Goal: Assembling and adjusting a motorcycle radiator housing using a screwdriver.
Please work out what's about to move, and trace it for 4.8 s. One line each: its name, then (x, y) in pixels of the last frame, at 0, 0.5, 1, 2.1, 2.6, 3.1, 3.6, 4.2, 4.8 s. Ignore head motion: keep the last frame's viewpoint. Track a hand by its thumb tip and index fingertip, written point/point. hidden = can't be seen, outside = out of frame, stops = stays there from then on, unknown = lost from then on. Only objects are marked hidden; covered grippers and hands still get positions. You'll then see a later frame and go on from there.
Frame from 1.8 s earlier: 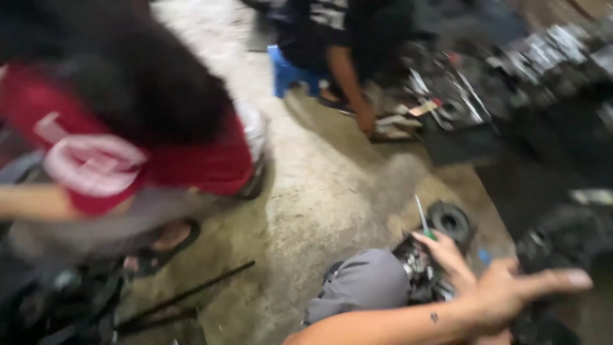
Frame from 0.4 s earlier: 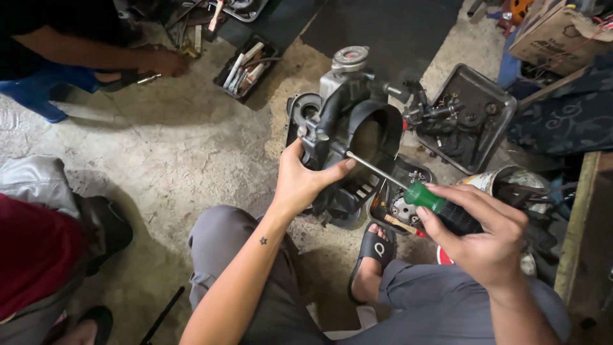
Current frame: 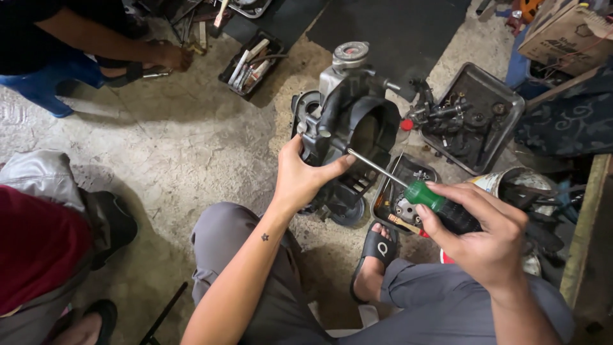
radiator with black fan shroud: (347, 129) (346, 129) (339, 117) (337, 120) (336, 117) (337, 122) (334, 110) stops
green and black screwdriver: (418, 192) (416, 192) (406, 195) (407, 193) (409, 193) (399, 197) (402, 196) (396, 198) (397, 202)
left hand: (349, 157)/(317, 156) (348, 156)/(325, 154) (345, 160)/(321, 143) (345, 160)/(322, 155) (348, 160)/(320, 153) (344, 167)/(317, 146) (342, 161)/(316, 144) stops
right hand: (422, 204)/(430, 189) (421, 202)/(428, 187) (426, 200)/(417, 203) (410, 205)/(412, 181) (425, 201)/(412, 183) (413, 202)/(397, 201) (422, 205)/(412, 188) (401, 215)/(399, 189) (410, 198)/(384, 213)

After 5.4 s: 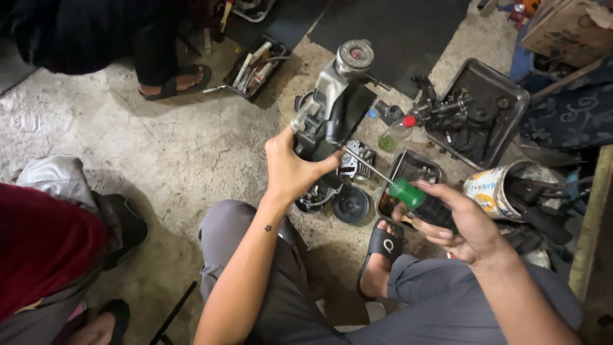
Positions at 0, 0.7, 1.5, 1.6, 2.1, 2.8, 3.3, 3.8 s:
right hand: (424, 177)/(391, 190) (415, 191)/(401, 171) (422, 187)/(409, 169) (421, 176)/(399, 169) (396, 203)/(395, 176) (398, 208)/(395, 182) (408, 199)/(399, 185) (412, 173)/(391, 222)

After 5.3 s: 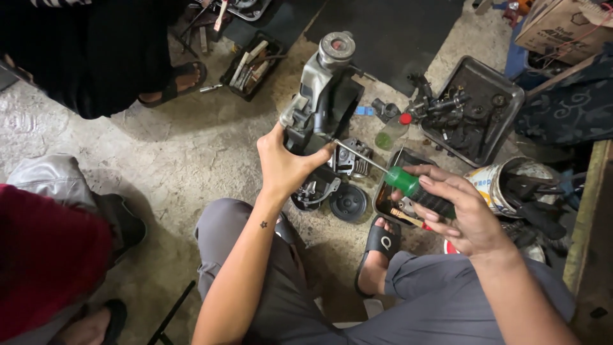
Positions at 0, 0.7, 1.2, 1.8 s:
left hand: (330, 147)/(302, 133) (329, 145)/(302, 129) (337, 147)/(311, 130) (338, 147)/(315, 136)
right hand: (422, 176)/(399, 167) (429, 182)/(409, 170) (403, 195)/(400, 173) (423, 169)/(418, 179)

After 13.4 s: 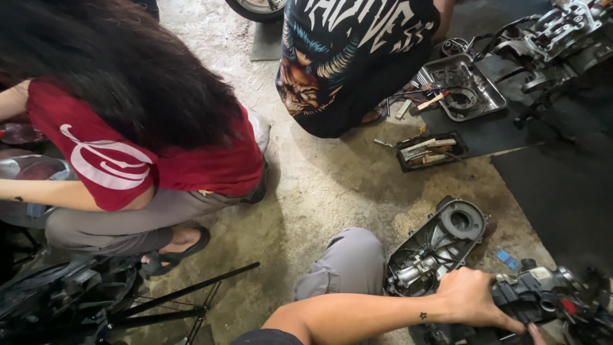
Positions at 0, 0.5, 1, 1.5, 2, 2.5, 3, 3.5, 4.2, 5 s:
radiator with black fan shroud: (529, 299) (532, 301) (541, 308) (538, 309) (540, 316) (534, 313) (525, 284) (523, 243) (535, 269) (555, 286)
green and black screwdriver: hidden (566, 339) outside outside outside outside outside outside outside outside
left hand: (525, 327)/(489, 300) (529, 330)/(497, 303) (538, 338)/(497, 311) (533, 340)/(496, 313) outside/(495, 317) (531, 343)/(490, 316) (530, 316)/(503, 297) (505, 224)/(505, 220) (482, 210)/(513, 218) (496, 237)/(525, 239)

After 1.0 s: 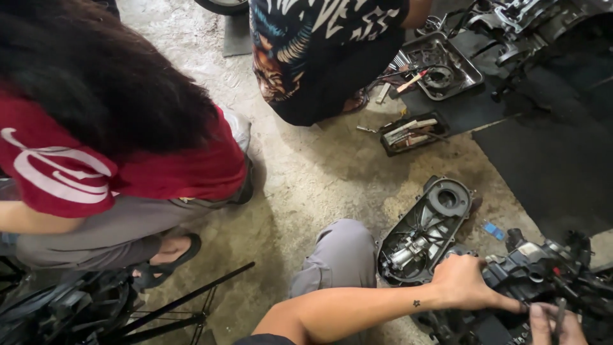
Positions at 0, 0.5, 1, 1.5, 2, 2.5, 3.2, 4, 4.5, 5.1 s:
radiator with black fan shroud: (525, 278) (522, 279) (524, 285) (519, 283) (509, 256) (503, 218) (515, 241) (536, 257) (536, 246) (529, 246)
green and black screwdriver: (557, 326) (549, 326) (566, 331) (569, 330) (598, 343) outside outside outside outside outside
left hand: (524, 307)/(485, 285) (519, 309)/(484, 286) (518, 315)/(483, 290) (517, 313)/(478, 291) (515, 287)/(489, 271) (484, 201)/(484, 196) (460, 189)/(492, 194) (476, 215)/(504, 214) (475, 235)/(500, 234) (482, 230)/(491, 229)
right hand: (535, 306)/(537, 305) (526, 307)/(524, 314) (520, 306)/(521, 316) (519, 305)/(521, 317) (560, 312)/(557, 318) (589, 339)/(595, 339) outside outside outside outside

